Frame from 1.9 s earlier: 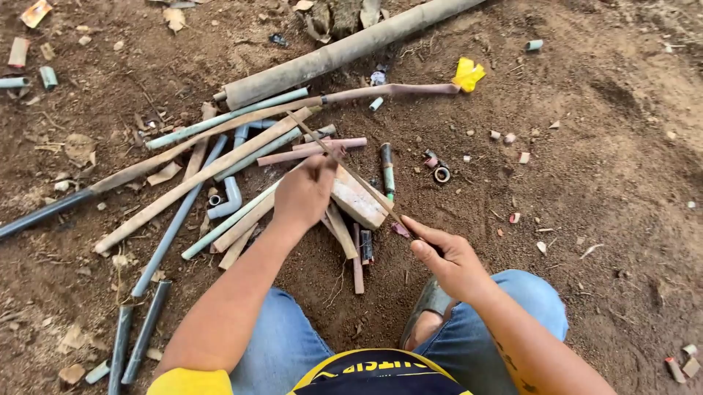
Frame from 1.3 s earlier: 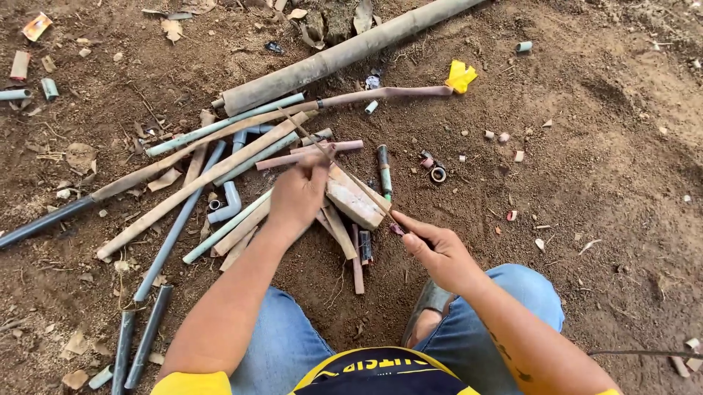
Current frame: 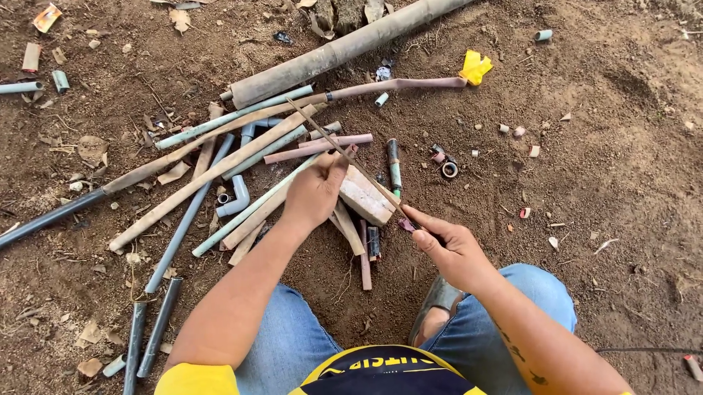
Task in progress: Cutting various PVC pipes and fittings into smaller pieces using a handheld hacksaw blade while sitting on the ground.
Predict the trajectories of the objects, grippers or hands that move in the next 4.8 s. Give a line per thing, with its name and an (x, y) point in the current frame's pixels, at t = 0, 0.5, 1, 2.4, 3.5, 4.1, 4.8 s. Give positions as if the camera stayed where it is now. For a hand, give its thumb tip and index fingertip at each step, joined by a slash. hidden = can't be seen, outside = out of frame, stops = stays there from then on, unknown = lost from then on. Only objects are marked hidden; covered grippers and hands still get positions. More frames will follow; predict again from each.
hacksaw blade: (365, 173) (367, 167) (366, 169) (364, 167) (377, 181) (367, 176) (363, 175)
short dusty pink PVC pipe: (330, 176) (343, 183) (326, 175) (315, 163) (352, 210) (348, 209) (329, 200)
left hand: (346, 157)/(342, 181) (363, 158)/(364, 194) (347, 149)/(347, 177) (337, 140)/(334, 166) (387, 188)/(376, 210) (379, 187)/(376, 210) (367, 174)/(354, 199)

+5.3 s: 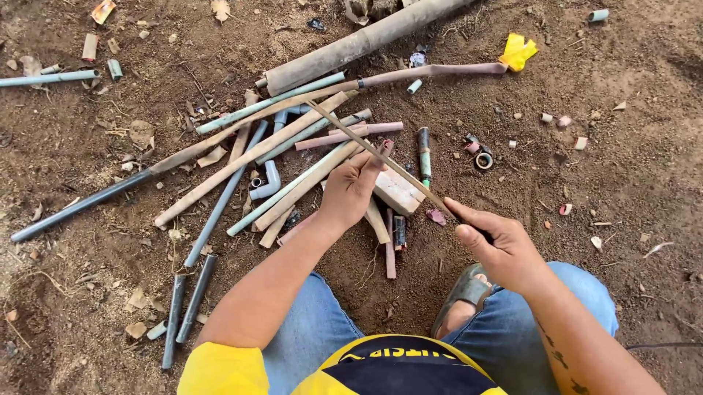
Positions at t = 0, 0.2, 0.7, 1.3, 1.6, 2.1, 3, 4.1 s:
hacksaw blade: (397, 169) (395, 164) (391, 166) (396, 168) (397, 164) (386, 162) (399, 154) (444, 187)
short dusty pink PVC pipe: (351, 184) (348, 172) (325, 154) (333, 161) (338, 160) (359, 177) (349, 197) (309, 194)
left hand: (381, 158)/(386, 176) (376, 153)/(378, 162) (335, 128)/(359, 145) (359, 140)/(370, 155) (358, 135)/(372, 128) (387, 153)/(378, 185) (358, 150)/(376, 152) (330, 152)/(339, 167)
right hand: (461, 231)/(450, 206) (459, 229)/(449, 203) (464, 229)/(453, 204) (461, 232)/(451, 203) (461, 230)/(452, 200) (454, 225)/(444, 200) (453, 226)/(447, 190) (529, 223)/(519, 201)

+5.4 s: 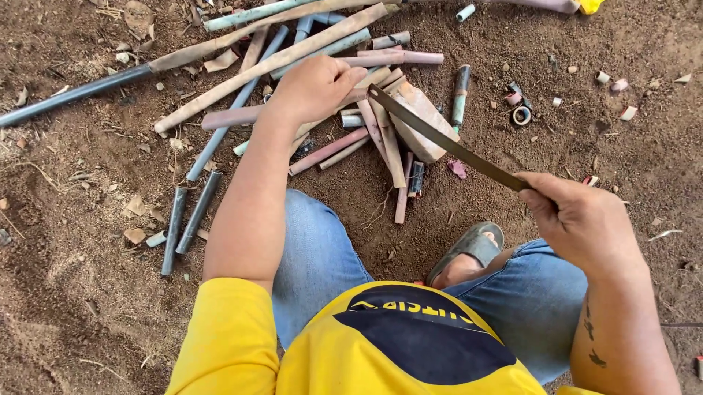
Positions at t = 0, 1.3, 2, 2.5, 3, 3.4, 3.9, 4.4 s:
hacksaw blade: (461, 153) (538, 132) (549, 127) (580, 35) (577, 37) (605, 35) (566, 44) (508, 85)
short dusty pink PVC pipe: (280, 110) (449, 194) (463, 170) (464, 173) (472, 170) (470, 174) (462, 168) (449, 171)
left hand: (358, 72)/(337, 101) (485, 165)/(498, 185) (495, 157)/(497, 176) (493, 167)/(494, 179) (498, 177)/(481, 186) (500, 177)/(493, 186) (500, 170)/(487, 177) (483, 182)/(473, 181)
right hand: (533, 195)/(523, 174) (497, 169)/(512, 153) (493, 169)/(517, 148) (493, 171)/(519, 153) (494, 180)/(517, 163) (497, 177)/(521, 173) (492, 184)/(507, 179) (491, 187)/(484, 185)

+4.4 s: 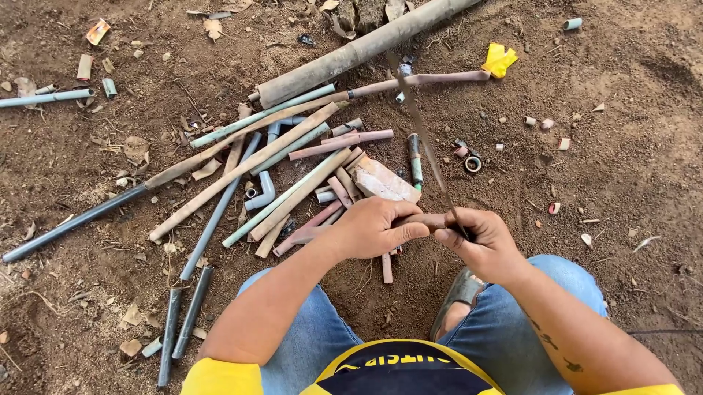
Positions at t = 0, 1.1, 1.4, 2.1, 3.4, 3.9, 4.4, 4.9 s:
hacksaw blade: (426, 148) (396, 160) (398, 156) (395, 177) (388, 184) (388, 180) (386, 172) (384, 182)
short dusty pink PVC pipe: (398, 223) (392, 228) (395, 221) (317, 158) (316, 159) (347, 182) (346, 175) (323, 163)
left hand: (424, 227)/(420, 228) (429, 222)/(425, 231) (430, 208)/(429, 226) (333, 133)/(347, 137) (342, 136)/(342, 159) (375, 165)/(374, 186) (371, 161)/(368, 176) (349, 148)/(348, 154)
right hand: (437, 230)/(431, 230) (430, 238)/(424, 231) (428, 240)/(424, 224) (442, 238)/(425, 206) (444, 237)/(426, 214) stops

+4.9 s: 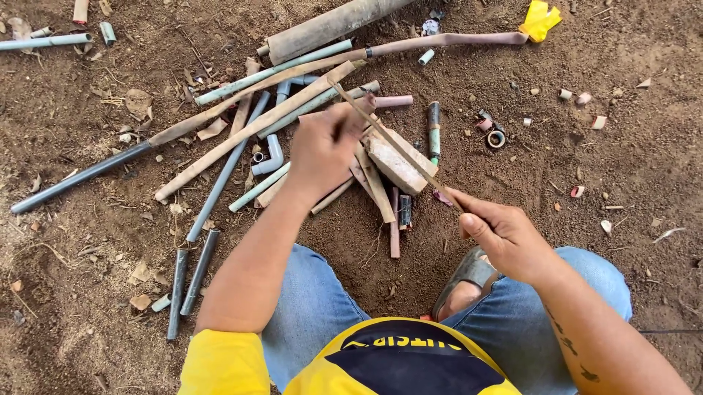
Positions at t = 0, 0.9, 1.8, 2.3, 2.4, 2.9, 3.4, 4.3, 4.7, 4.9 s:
short dusty pink PVC pipe: (338, 132) (357, 140) (356, 182) (361, 154) (365, 152) (357, 180) (363, 169) (355, 175) (350, 171) (352, 159)
left hand: (369, 117)/(366, 123) (389, 121)/(381, 145) (418, 157)/(414, 178) (399, 135)/(398, 147) (394, 138)/(387, 152) (413, 160)/(405, 181) (403, 146)/(396, 169) (382, 137)/(395, 152) (377, 134)/(389, 151) (378, 141)/(390, 150)

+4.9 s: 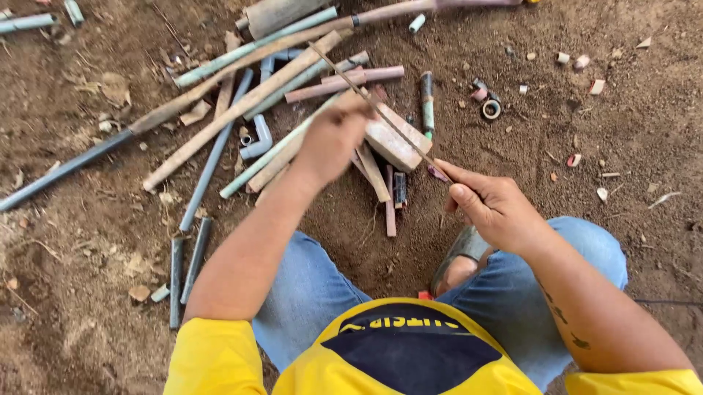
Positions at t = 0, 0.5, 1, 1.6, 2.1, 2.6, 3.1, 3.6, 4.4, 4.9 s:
short dusty pink PVC pipe: (338, 134) (342, 130) (347, 161) (336, 124) (347, 137) (349, 139) (350, 156) (344, 131) (340, 127) (345, 157)
left hand: (363, 113)/(378, 121) (369, 110)/(376, 125) (389, 143)/(394, 160) (364, 100)/(367, 128) (382, 111)/(376, 142) (383, 119)/(367, 149) (396, 131)/(397, 155) (373, 110)/(375, 135) (373, 101)/(366, 132) (386, 139)/(380, 164)

